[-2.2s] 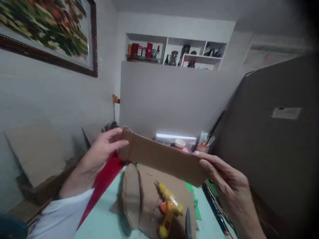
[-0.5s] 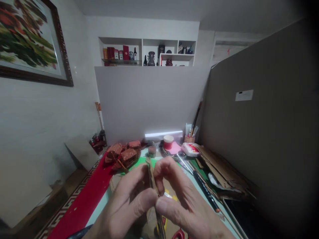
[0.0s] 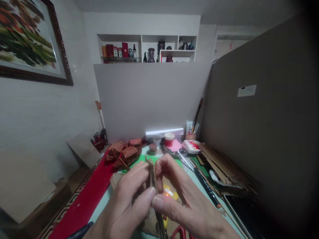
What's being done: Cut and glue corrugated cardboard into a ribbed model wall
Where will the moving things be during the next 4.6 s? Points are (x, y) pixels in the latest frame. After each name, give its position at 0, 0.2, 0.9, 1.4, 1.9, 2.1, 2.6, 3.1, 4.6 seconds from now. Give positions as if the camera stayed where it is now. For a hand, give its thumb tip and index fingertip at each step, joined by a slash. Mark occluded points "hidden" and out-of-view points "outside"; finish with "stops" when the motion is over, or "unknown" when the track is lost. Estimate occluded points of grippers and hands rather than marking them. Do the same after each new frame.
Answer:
corrugated cardboard strip: (155, 190) (153, 192) (157, 192) (160, 193) (158, 188) (158, 188) (158, 196) (158, 195) (159, 191)
left hand: (150, 186)/(159, 182) (158, 181)/(158, 196) (162, 186)/(168, 205) (164, 189)/(162, 205) (156, 173)/(153, 196) (155, 180)/(155, 198) (155, 176)/(154, 196) (158, 177)/(152, 196) unknown
right hand: (150, 202)/(159, 184) (149, 190)/(158, 183) (158, 178)/(168, 186) (157, 172)/(166, 187) (157, 178)/(163, 191) (159, 181)/(165, 193) (159, 180)/(167, 193) (161, 180)/(169, 192) (155, 196)/(164, 200)

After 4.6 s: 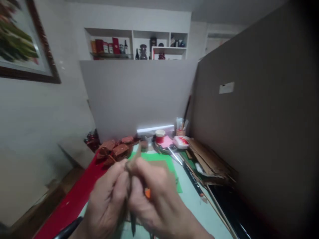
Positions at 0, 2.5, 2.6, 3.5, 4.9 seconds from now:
corrugated cardboard strip: (131, 183) (126, 182) (128, 178) (131, 169) (130, 171)
right hand: (127, 188)/(134, 190) (130, 169)/(134, 188) (133, 167)/(138, 186) (132, 165)/(139, 180) (130, 168)/(131, 183)

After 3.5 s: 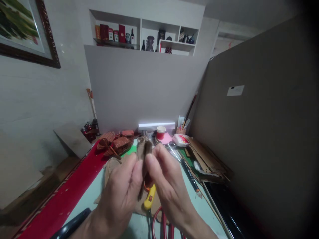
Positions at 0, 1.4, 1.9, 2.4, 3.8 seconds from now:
corrugated cardboard strip: (144, 161) (142, 162) (138, 154) (137, 165) (145, 159)
right hand: (145, 156)/(150, 171) (145, 158)/(143, 173) (137, 170)/(136, 179) (137, 166)/(141, 179) (141, 160)/(141, 173)

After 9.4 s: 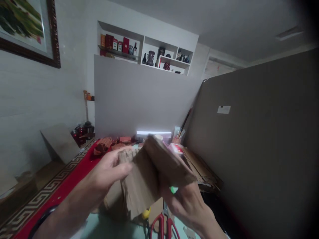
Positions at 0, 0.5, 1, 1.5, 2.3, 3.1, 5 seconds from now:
corrugated cardboard strip: (159, 165) (156, 162) (161, 160) (177, 149) (184, 150) (174, 144) (210, 149)
flat cardboard liner sheet: hidden hidden hidden (159, 186) (159, 201) (152, 206) hidden
left hand: (139, 164)/(150, 151) (148, 171)/(157, 168) (159, 172)/(162, 167) (166, 178)/(170, 175) (165, 180)/(165, 170) (157, 169)/(162, 169) unknown
right hand: (162, 176)/(154, 164) (160, 166)/(152, 160) (154, 161)/(156, 151) (170, 148)/(171, 142) (180, 147)/(181, 143) (160, 156)/(163, 154) (218, 145)/(217, 145)

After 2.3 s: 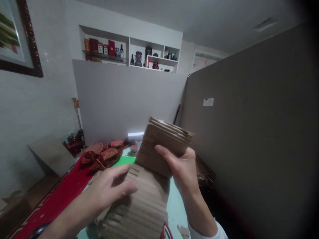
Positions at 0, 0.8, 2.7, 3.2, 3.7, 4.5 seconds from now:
corrugated cardboard strip: (162, 147) (153, 143) (199, 142) (194, 148) (187, 148) (142, 177)
flat cardboard liner sheet: (137, 206) (129, 212) hidden (151, 163) (203, 188) (182, 160)
left hand: (143, 182)/(148, 171) (136, 171)/(144, 170) unknown
right hand: (157, 146)/(160, 141) (139, 157)/(142, 155) (206, 138)/(206, 138) (205, 133)/(201, 133) (201, 132)/(195, 131) (148, 163)/(142, 155)

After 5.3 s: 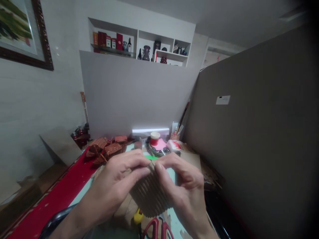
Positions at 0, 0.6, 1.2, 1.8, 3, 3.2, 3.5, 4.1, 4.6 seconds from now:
corrugated cardboard strip: (151, 191) (148, 183) (154, 189) (151, 194) (158, 182) (154, 189) (136, 201) (140, 203) (139, 208)
left hand: (151, 167)/(155, 178) (147, 169)/(154, 176) (148, 170)/(160, 178) (150, 171)/(158, 179) (141, 163)/(151, 173) (134, 160)/(139, 169) (138, 154)/(139, 166) (142, 161)/(147, 175) (147, 167)/(151, 184)
right hand: (158, 163)/(155, 176) (155, 169)/(149, 167) (157, 169)/(152, 172) (161, 171)/(154, 177) (186, 148)/(181, 151) (199, 150)/(195, 156) (201, 157)/(201, 155) (159, 179)/(149, 172) (162, 179)/(159, 187)

